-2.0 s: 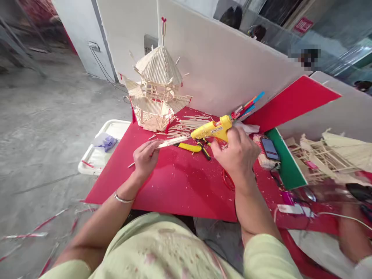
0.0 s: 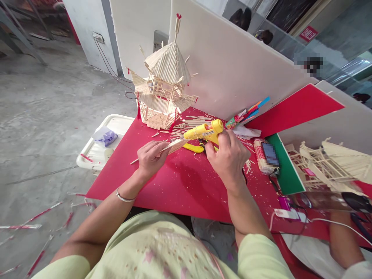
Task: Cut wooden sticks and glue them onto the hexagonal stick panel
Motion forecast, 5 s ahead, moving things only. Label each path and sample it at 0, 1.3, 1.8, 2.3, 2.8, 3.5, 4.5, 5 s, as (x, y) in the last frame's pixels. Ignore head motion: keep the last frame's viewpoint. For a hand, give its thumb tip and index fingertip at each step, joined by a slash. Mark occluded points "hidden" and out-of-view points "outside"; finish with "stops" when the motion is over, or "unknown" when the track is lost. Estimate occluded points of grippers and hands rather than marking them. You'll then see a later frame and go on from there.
yellow hot glue gun: (208, 132) (205, 131) (196, 142) (222, 136) (233, 137) (218, 132) (217, 133) (217, 136)
hexagonal stick panel: (173, 146) (177, 150) (184, 161) (189, 148) (185, 145) (177, 143) stops
left hand: (168, 148)/(169, 147) (172, 148)/(171, 146) (182, 153)/(180, 144) (182, 149)/(178, 147) (179, 148)/(180, 147) (171, 147)/(174, 146) stops
right hand: (215, 141)/(215, 133) (200, 144)/(204, 139) (195, 153)/(199, 148) (215, 148)/(218, 143) (221, 145)/(236, 143) (220, 142)/(224, 134) (222, 144)/(223, 136) (223, 146)/(224, 137)

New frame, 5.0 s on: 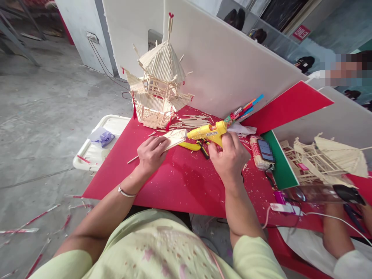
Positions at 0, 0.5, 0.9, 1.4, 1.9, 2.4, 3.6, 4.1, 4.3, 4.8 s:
yellow hot glue gun: (212, 133) (211, 134) (212, 134) (214, 135) (205, 130) (193, 135) (221, 132) (226, 131) (229, 133) (215, 136)
hexagonal stick panel: (173, 139) (173, 138) (173, 139) (173, 141) (176, 146) (179, 152) (178, 139) (168, 135) (165, 135) (165, 130)
left hand: (166, 146)/(171, 143) (167, 146)/(171, 144) (166, 146)/(170, 143) (167, 145)/(170, 143) (172, 146)/(169, 146) (175, 148)/(173, 145) (173, 145)/(169, 141) (167, 141)/(166, 136) (165, 141)/(164, 135) (167, 136)/(166, 133)
right hand: (217, 142)/(218, 134) (217, 144)/(217, 135) (218, 144)/(220, 137) (217, 144)/(219, 138) (200, 141)/(205, 140) (189, 144)/(195, 142) (209, 146)/(220, 142) (216, 142)/(226, 140) (220, 142)/(231, 139) (208, 145)/(217, 142)

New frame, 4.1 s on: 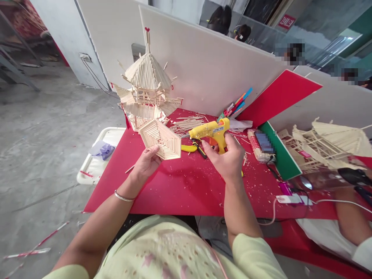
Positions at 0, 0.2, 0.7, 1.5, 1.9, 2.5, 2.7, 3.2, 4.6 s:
yellow hot glue gun: (213, 130) (216, 131) (204, 136) (189, 136) (179, 134) (173, 133) (174, 133) (175, 132) (182, 121)
hexagonal stick panel: (160, 140) (158, 141) (157, 136) (151, 137) (143, 136) (139, 134) (140, 134) (142, 136) (152, 138)
left hand: (159, 147)/(159, 142) (158, 147)/(157, 141) (159, 142)/(159, 139) (156, 145)/(157, 142) (152, 143)/(151, 138) (151, 144)/(149, 138) (151, 144)/(148, 138) (153, 145)/(150, 140) (161, 150)/(159, 146)
right hand: (204, 141)/(215, 138) (208, 141)/(219, 137) (198, 145)/(208, 142) (188, 144)/(196, 137) (180, 142)/(187, 134) (177, 141)/(183, 132) (177, 141)/(183, 132) (179, 140)/(184, 132) (187, 132)/(190, 124)

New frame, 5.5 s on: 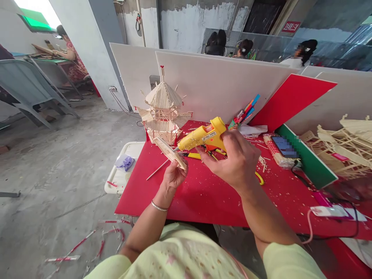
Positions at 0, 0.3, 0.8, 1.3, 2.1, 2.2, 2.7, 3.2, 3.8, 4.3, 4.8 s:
yellow hot glue gun: (206, 136) (211, 141) (210, 140) (208, 138) (212, 135) (218, 135) (238, 142) (234, 150) (227, 154) stops
hexagonal stick panel: (170, 153) (172, 154) (173, 156) (175, 157) (179, 159) (181, 158) (184, 160) (190, 160) (186, 160) stops
left hand: (179, 159)/(177, 157) (181, 160)/(179, 159) (182, 163)/(179, 159) (184, 164)/(182, 161) (186, 168)/(185, 160) (187, 167)/(186, 158) (184, 167)/(180, 160) (182, 163)/(183, 163) (175, 161)/(177, 164) stops
right hand: (202, 147)/(216, 136) (211, 150)/(222, 139) (216, 149)/(220, 139) (217, 148)/(218, 136) (218, 145)/(222, 134) (221, 145)/(227, 135) (234, 152)/(244, 145) (231, 157)/(240, 155) (233, 161)/(235, 155) stops

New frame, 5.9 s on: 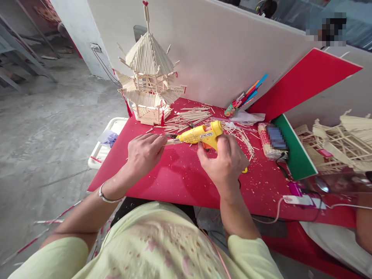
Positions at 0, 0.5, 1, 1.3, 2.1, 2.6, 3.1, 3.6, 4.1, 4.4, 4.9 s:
yellow hot glue gun: (203, 135) (215, 150) (211, 164) stops
hexagonal stick panel: (169, 142) (167, 161) (163, 160) stops
left hand: (161, 142)/(162, 147) (167, 153)/(163, 150) unknown
right hand: (203, 144)/(213, 139) (205, 162)/(218, 159) (210, 170)/(215, 171) (211, 171)/(216, 166) (170, 177)/(168, 171) (168, 177)/(167, 170) (180, 162)/(179, 158) (178, 162)/(180, 159) (179, 163)/(179, 162) (177, 162)/(179, 161) (173, 163)/(174, 165)

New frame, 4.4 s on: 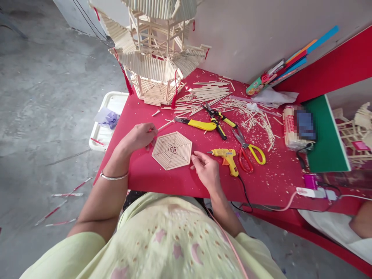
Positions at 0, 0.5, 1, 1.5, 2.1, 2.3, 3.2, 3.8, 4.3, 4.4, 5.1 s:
hexagonal stick panel: (173, 150) (174, 149) (181, 148) (171, 153) (168, 158) stops
long thin wooden stick: (164, 126) (165, 119) (161, 107) (160, 132) (162, 138) (162, 136) (164, 137) (163, 140) (162, 137) (162, 137) (164, 139)
left hand: (155, 135)/(155, 138) (157, 129)/(156, 133) (153, 119)/(152, 124) (147, 139)/(152, 137) (150, 146)/(152, 145) (149, 145)/(152, 144) (150, 146)/(153, 144) (149, 145)/(152, 145) (148, 141)/(150, 142) (147, 141)/(150, 142) (151, 141)/(151, 143)
right hand: (192, 156)/(193, 152) (189, 158)/(188, 159) (185, 166)/(182, 162) (180, 164)/(182, 156) (204, 167)/(201, 158) (200, 167)/(202, 156) (195, 162)/(193, 166) (198, 152)/(192, 146) (183, 140)/(175, 134) stops

